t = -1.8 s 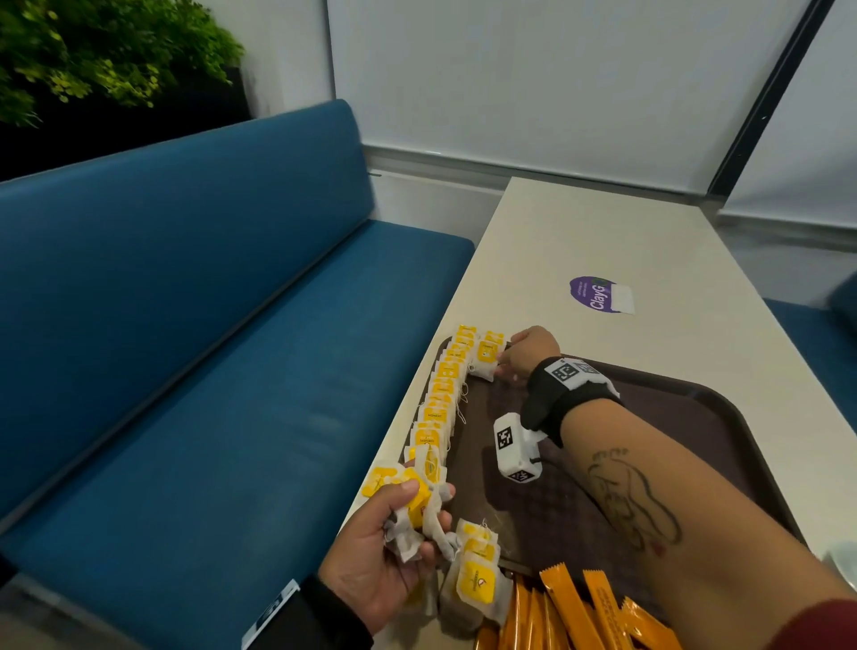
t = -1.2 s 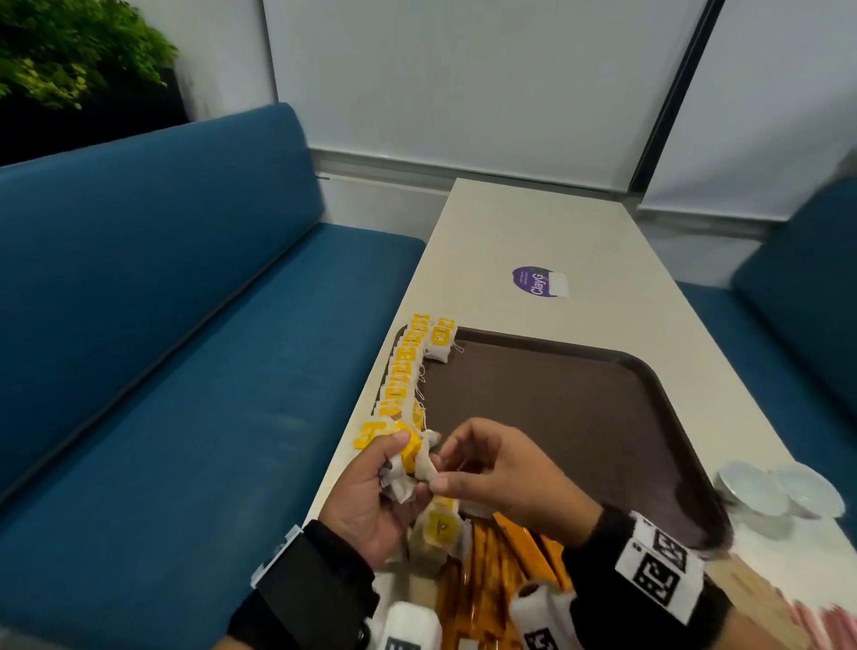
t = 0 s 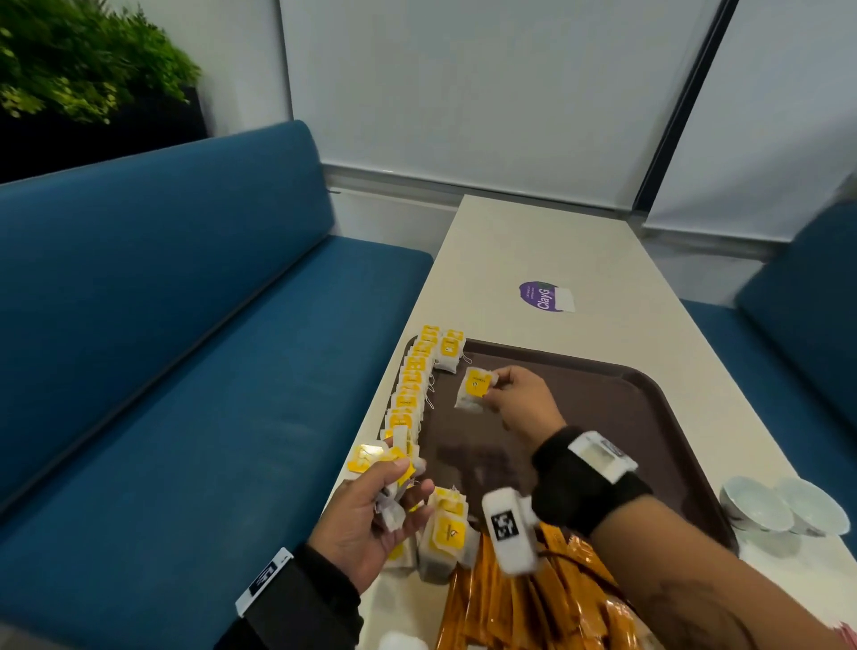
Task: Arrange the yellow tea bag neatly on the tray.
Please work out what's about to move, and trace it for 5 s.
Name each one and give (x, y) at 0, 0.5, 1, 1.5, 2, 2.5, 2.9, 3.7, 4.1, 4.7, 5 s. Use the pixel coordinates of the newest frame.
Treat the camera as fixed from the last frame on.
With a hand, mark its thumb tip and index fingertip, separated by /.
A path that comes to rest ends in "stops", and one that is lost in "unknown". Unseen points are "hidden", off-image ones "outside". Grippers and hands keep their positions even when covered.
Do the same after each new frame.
bunch of yellow tea bags: (386, 476) (391, 461) (395, 465) (413, 472) (414, 484) (408, 495) (395, 484) (399, 476) (414, 475) (434, 501) (419, 499)
yellow tea bag: (475, 387) (446, 364) (444, 360) (445, 365) (445, 365) (445, 365) (445, 365) hidden hidden hidden hidden
yellow tea bag: hidden hidden hidden (443, 445) (447, 460) (451, 472) (466, 410) (442, 367) (446, 359) stops
yellow tea bag: hidden hidden hidden hidden hidden hidden hidden hidden hidden (441, 449) (449, 388)
left hand: (414, 462)/(428, 458) (412, 455)/(425, 436) (425, 459)/(424, 434) (445, 470)/(453, 442) (458, 490)/(456, 450) (435, 498)/(446, 463) (421, 485)/(435, 457) (428, 485)/(441, 453) (444, 491)/(458, 467) (467, 521)/(467, 489) (447, 505)/(457, 475)
right hand: (482, 397)/(483, 388) (455, 361)/(455, 357) (451, 361)/(451, 359) (451, 420)/(461, 439) (447, 472)/(450, 461) (439, 484)/(452, 477) (476, 408)/(478, 409) (447, 367)/(451, 364) (425, 395)/(427, 390) (447, 439)/(452, 442) (456, 379)/(464, 384)

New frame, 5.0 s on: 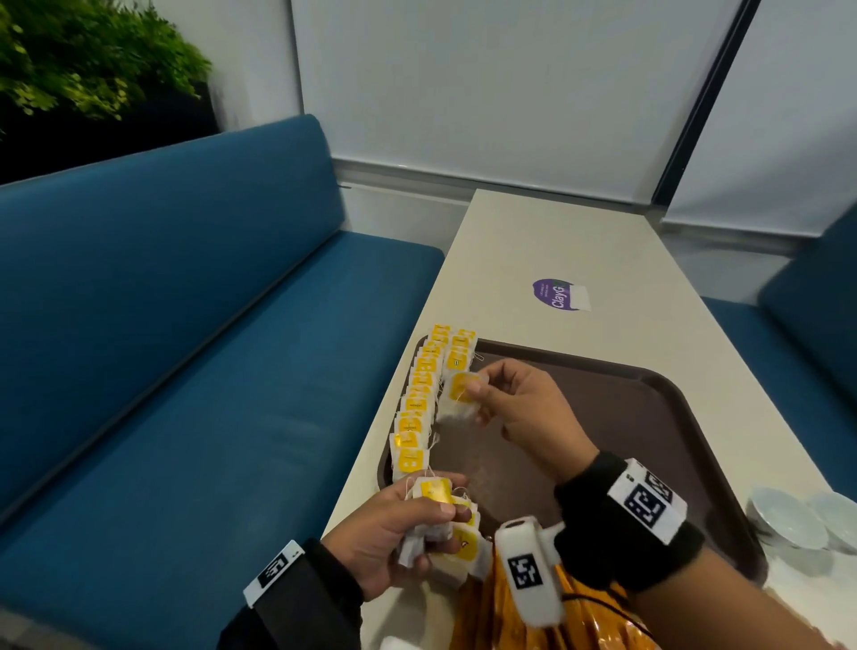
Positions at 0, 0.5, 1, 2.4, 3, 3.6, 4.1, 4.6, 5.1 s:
bunch of yellow tea bags: (428, 509) (416, 504) (414, 500) (408, 505) (411, 505) (425, 523) (413, 524) (409, 496) hidden
yellow tea bag: (461, 394) (453, 384) (454, 376) hidden hidden hidden hidden hidden hidden
yellow tea bag: hidden hidden hidden hidden hidden (437, 499) (446, 482) (460, 393) (459, 391)
left hand: (458, 518)/(469, 484) (448, 510)/(457, 480) (442, 509)/(455, 464) (435, 497)/(444, 476) (420, 495)/(445, 475) (420, 451)/(464, 472) (413, 458)/(454, 494) (427, 486)/(436, 483) (445, 512)/(450, 499)
right hand: (468, 384)/(476, 390) (452, 363)/(465, 366) (467, 379)/(469, 368) (464, 389)/(471, 391) (456, 383)/(457, 379) (442, 503)/(455, 492) (447, 470)/(460, 477) (459, 382)/(464, 387) (461, 380)/(470, 380)

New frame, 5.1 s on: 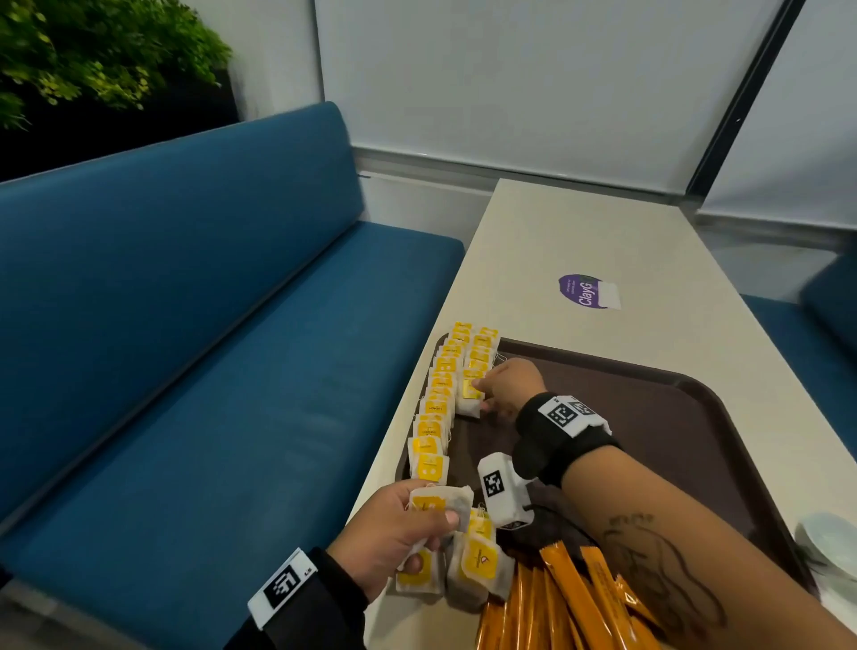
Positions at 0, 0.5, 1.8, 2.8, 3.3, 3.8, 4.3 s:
yellow tea bag: (439, 505) (455, 519) (458, 402) (459, 407) (459, 407) (459, 407) hidden
yellow tea bag: hidden hidden hidden (449, 531) (473, 529) (471, 423) (456, 420)
left hand: (456, 518)/(460, 505) (482, 544)/(460, 512) (424, 515)/(431, 454) (472, 554)/(479, 506) (470, 543)/(458, 541) (430, 485)/(431, 475) (404, 500)/(389, 470)
right hand: (472, 382)/(481, 382) (447, 494)/(451, 482) (463, 402)/(468, 398) (457, 531)/(464, 528) (465, 510)/(473, 493) (480, 427)/(484, 429) (460, 417)/(469, 422)

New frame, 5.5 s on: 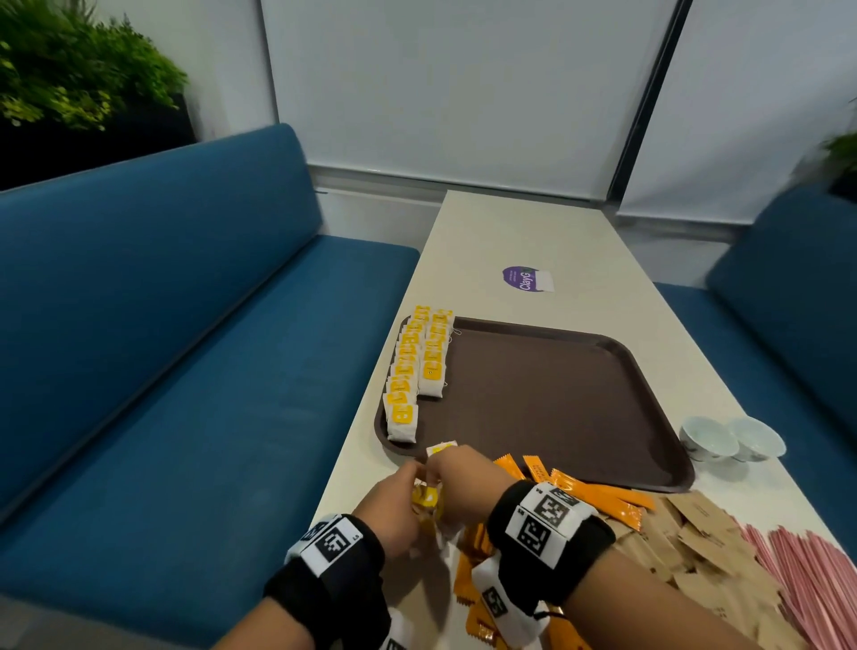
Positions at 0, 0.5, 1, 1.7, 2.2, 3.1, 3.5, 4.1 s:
cluster of yellow tea bags: (427, 493) (422, 465) (415, 445) (384, 431) (391, 426) (413, 446) (408, 456) (365, 432)
yellow tea bag: hidden hidden hidden (436, 439) (429, 388) (431, 375) (431, 375) hidden
yellow tea bag: hidden hidden hidden hidden hidden (439, 424) (439, 431) (437, 389)
left hand: (423, 529)/(432, 474) (434, 472)/(439, 439) (422, 426)/(430, 411) (387, 415)/(396, 404) (397, 409)/(405, 401) (424, 417)/(436, 411) (415, 422)/(430, 424) (370, 405)/(384, 409)
right hand: (444, 524)/(434, 487) (439, 466)/(435, 444) (420, 445)/(424, 412) (440, 437)/(447, 428) (435, 386)/(438, 382) (442, 432)/(434, 405) (440, 446)/(437, 417) (442, 391)/(445, 395)

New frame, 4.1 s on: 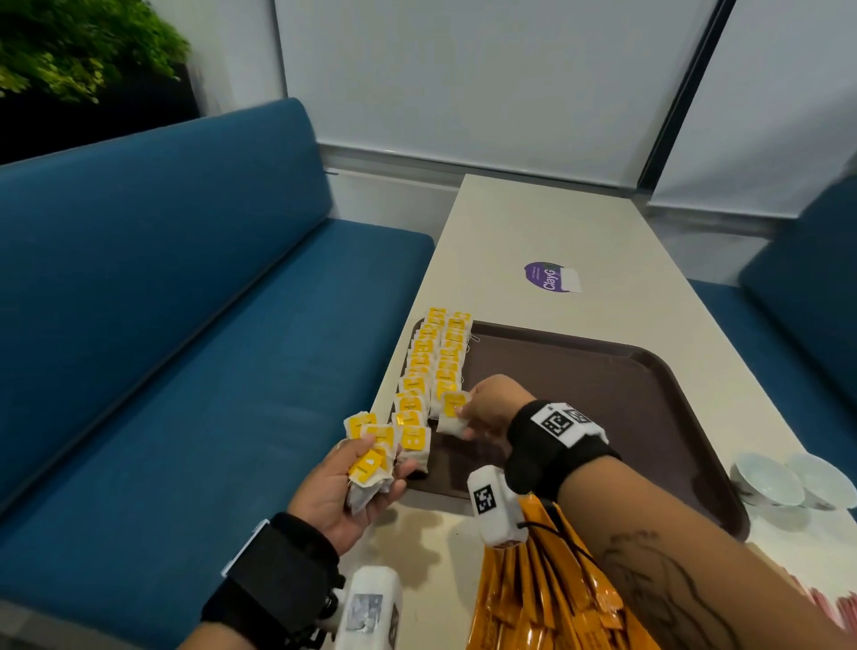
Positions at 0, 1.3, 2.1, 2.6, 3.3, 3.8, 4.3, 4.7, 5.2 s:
cluster of yellow tea bags: (371, 457) (415, 509) (392, 487) (400, 480) (410, 518) (383, 511) (387, 508) (383, 517) (401, 517)
yellow tea bag: hidden (440, 472) (445, 421) (443, 418) hidden hidden hidden hidden hidden
left hand: (378, 433)/(393, 433) (430, 467)/(441, 465) (404, 455)/(410, 460) (410, 451)/(419, 452) (428, 475)/(433, 470) (402, 468)/(407, 466) (402, 465)/(408, 466) (398, 474)/(404, 473) (393, 441)/(424, 459)
right hand: (459, 412)/(462, 419) (445, 467)/(455, 467) (448, 408)/(450, 413) (450, 395)/(461, 390) (455, 420)/(462, 426) (445, 424)/(448, 425) (442, 427)/(449, 423) (421, 460)/(407, 453) (397, 489)/(426, 495)

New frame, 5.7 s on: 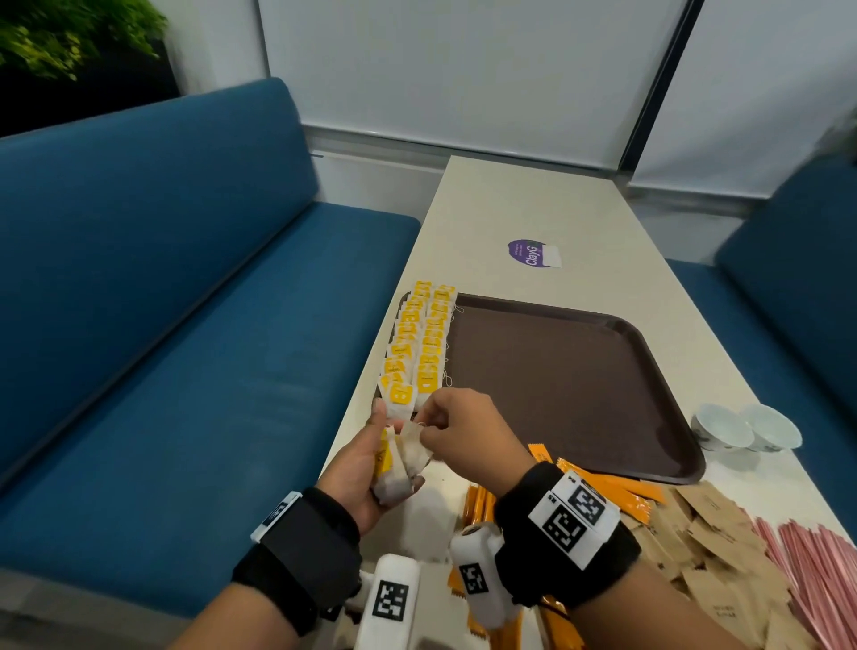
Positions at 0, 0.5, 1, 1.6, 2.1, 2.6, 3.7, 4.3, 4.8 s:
cluster of yellow tea bags: (390, 469) (387, 476) (380, 468) (372, 461) (385, 455) (396, 476) (369, 465) (384, 448) (385, 477)
yellow tea bag: (414, 446) (422, 435) (444, 388) (427, 398) (425, 396) (425, 398) hidden hidden hidden
yellow tea bag: hidden hidden hidden hidden hidden (416, 450) (426, 403) (421, 388) hidden
yellow tea bag: hidden hidden hidden hidden hidden hidden hidden (401, 425) (429, 400)
left hand: (386, 397)/(421, 416) (410, 436)/(410, 433) (399, 427)/(399, 434) (384, 420)/(395, 422) (394, 410)/(408, 418) (409, 418)/(431, 430) (373, 446)/(385, 452) (399, 421)/(403, 422) (394, 422)/(407, 438)
right hand: (421, 427)/(414, 426) (457, 422)/(417, 415) (443, 388)/(453, 383) (426, 392)/(429, 387) (422, 380)/(435, 376) (411, 455)/(427, 459) (430, 391)/(430, 395) (399, 400)/(423, 405) (434, 393)/(439, 395)

